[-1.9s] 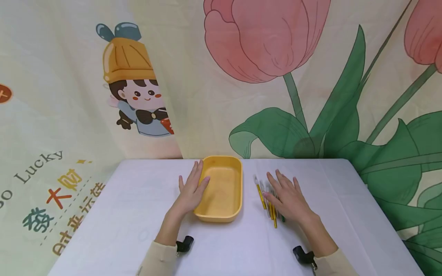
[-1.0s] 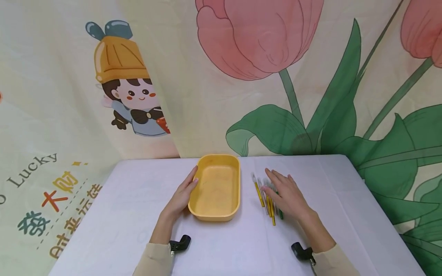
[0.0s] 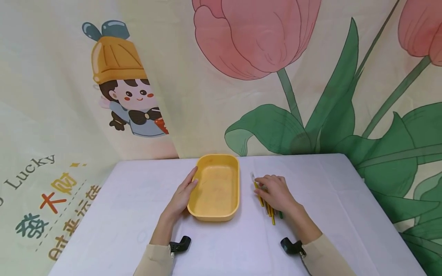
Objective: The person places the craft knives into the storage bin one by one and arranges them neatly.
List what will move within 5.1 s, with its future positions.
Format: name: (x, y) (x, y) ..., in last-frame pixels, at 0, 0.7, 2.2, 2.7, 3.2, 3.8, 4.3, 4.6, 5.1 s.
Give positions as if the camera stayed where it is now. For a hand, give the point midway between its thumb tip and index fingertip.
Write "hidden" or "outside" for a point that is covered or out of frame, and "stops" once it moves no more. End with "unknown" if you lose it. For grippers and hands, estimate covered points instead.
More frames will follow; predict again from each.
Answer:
yellow craft knife: (258, 190) (255, 190) (254, 182) (256, 179) (255, 175) (248, 173) (243, 172) (239, 173) (231, 175)
right hand: (242, 185) (237, 185) (239, 179) (240, 175) (239, 171) (232, 169) (228, 169) (225, 170) (217, 173)

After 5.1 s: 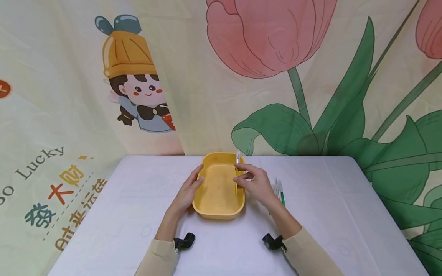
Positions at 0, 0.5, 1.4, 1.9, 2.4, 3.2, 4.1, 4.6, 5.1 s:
yellow craft knife: (237, 174) (231, 176) (223, 178) (219, 178) (216, 179) (214, 185) (212, 189) (207, 191) (207, 191)
right hand: (223, 172) (216, 174) (208, 179) (204, 178) (202, 178) (199, 184) stops

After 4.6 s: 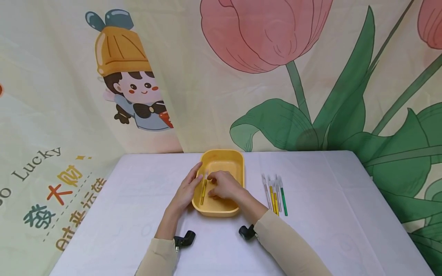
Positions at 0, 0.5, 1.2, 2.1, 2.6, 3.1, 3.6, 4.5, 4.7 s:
right hand: (197, 185) (197, 184) (199, 179) (205, 176) (214, 172) (224, 168) (233, 165) (244, 165) (246, 164)

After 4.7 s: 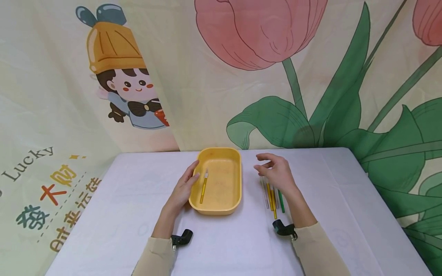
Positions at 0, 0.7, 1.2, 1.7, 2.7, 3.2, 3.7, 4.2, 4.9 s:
right hand: (243, 161) (247, 170) (247, 175) (247, 177) (244, 181) (243, 184) stops

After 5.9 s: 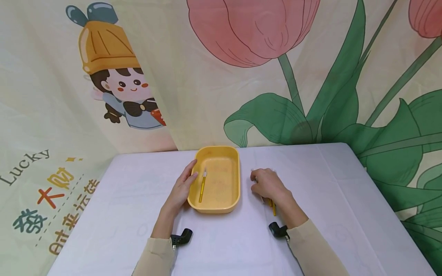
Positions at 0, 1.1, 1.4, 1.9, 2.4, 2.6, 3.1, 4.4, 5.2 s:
silver craft knife: (258, 188) (256, 179) (255, 175) (255, 172) (253, 169) (253, 167) (252, 164) (233, 166) (225, 169)
right hand: (241, 183) (239, 175) (239, 170) (240, 167) (238, 163) (238, 162) (236, 159) (219, 164) (211, 167)

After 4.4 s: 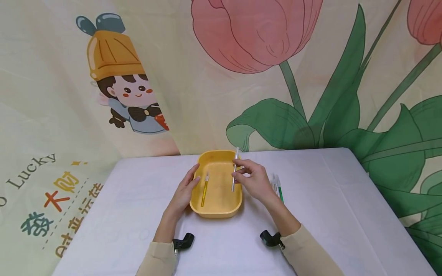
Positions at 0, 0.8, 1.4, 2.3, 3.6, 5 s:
silver craft knife: (235, 169) (227, 173) (221, 175) (211, 183) (210, 189) (209, 189)
right hand: (221, 167) (213, 171) (206, 174) (197, 181) (196, 185) (195, 186)

